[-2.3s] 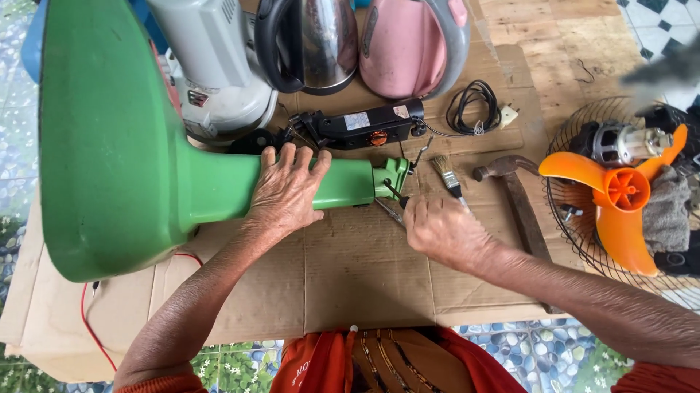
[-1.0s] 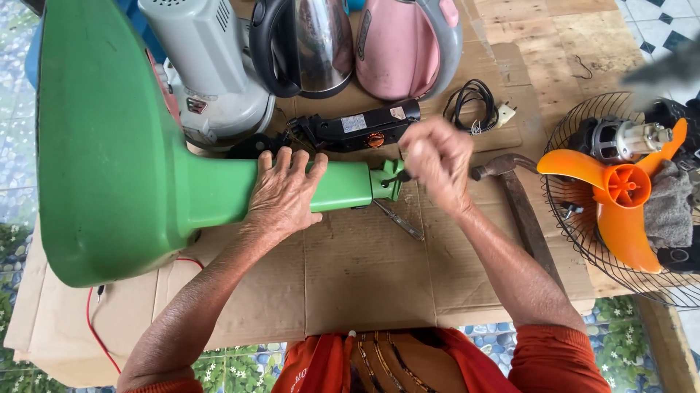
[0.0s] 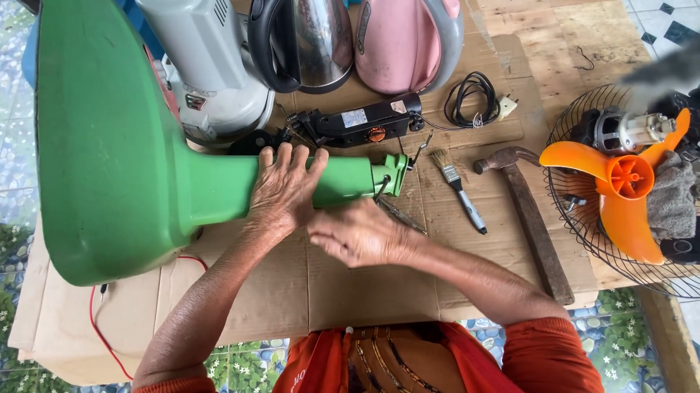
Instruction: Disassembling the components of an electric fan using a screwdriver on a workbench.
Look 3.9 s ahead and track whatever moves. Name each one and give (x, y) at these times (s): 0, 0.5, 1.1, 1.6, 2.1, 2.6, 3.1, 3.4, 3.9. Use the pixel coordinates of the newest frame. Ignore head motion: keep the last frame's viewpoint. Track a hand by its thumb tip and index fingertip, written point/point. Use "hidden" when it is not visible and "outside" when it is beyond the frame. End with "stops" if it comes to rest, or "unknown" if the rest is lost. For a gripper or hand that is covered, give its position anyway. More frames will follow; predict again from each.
black-handled screwdriver: (377, 195) (403, 200) (429, 166) (410, 182) (419, 172) (426, 169) (418, 181) (412, 195) (415, 204)
right hand: (319, 235)/(316, 233) (399, 224)/(386, 219) (471, 115)/(461, 117) (433, 156)/(416, 163) (453, 128)/(438, 133) (465, 119)/(455, 121) (453, 152)/(437, 154) (422, 199)/(416, 197) (428, 208)/(420, 204)

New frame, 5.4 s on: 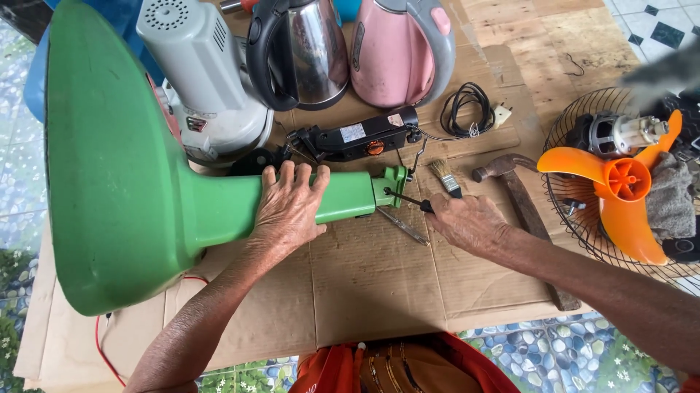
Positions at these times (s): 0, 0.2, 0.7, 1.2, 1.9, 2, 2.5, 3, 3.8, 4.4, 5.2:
black-handled screwdriver: (425, 205) (427, 196) (402, 185) (426, 214) (415, 196) (414, 195) (420, 202) (427, 210) (424, 213) (423, 212) (429, 191)
right hand: (429, 217)/(443, 211) (431, 203)/(436, 190) (431, 178)/(435, 175) (434, 230)/(443, 221) (438, 208)/(440, 204) (443, 208)/(441, 203) (420, 189)/(428, 196) (427, 216)/(438, 220) (431, 229)/(443, 225) (430, 226)/(440, 223) (441, 198)/(441, 190)

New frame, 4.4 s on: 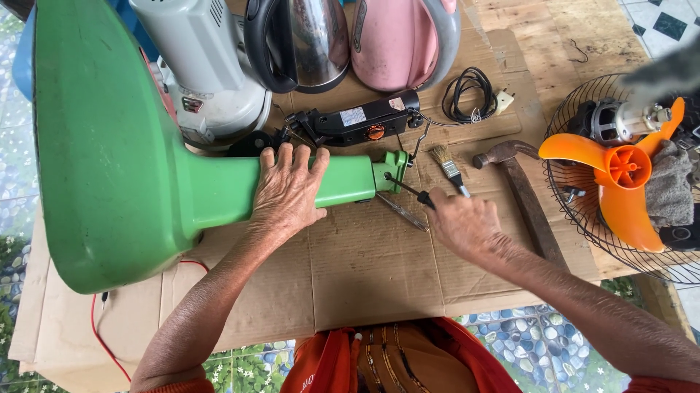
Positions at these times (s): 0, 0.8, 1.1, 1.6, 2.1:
black-handled screwdriver: (423, 198) (429, 177) (408, 161) (417, 197) (427, 194)
right hand: (429, 212)/(439, 210) (441, 184)/(442, 176) (425, 144)/(427, 146) (437, 208)/(433, 199) (433, 200)/(434, 186)

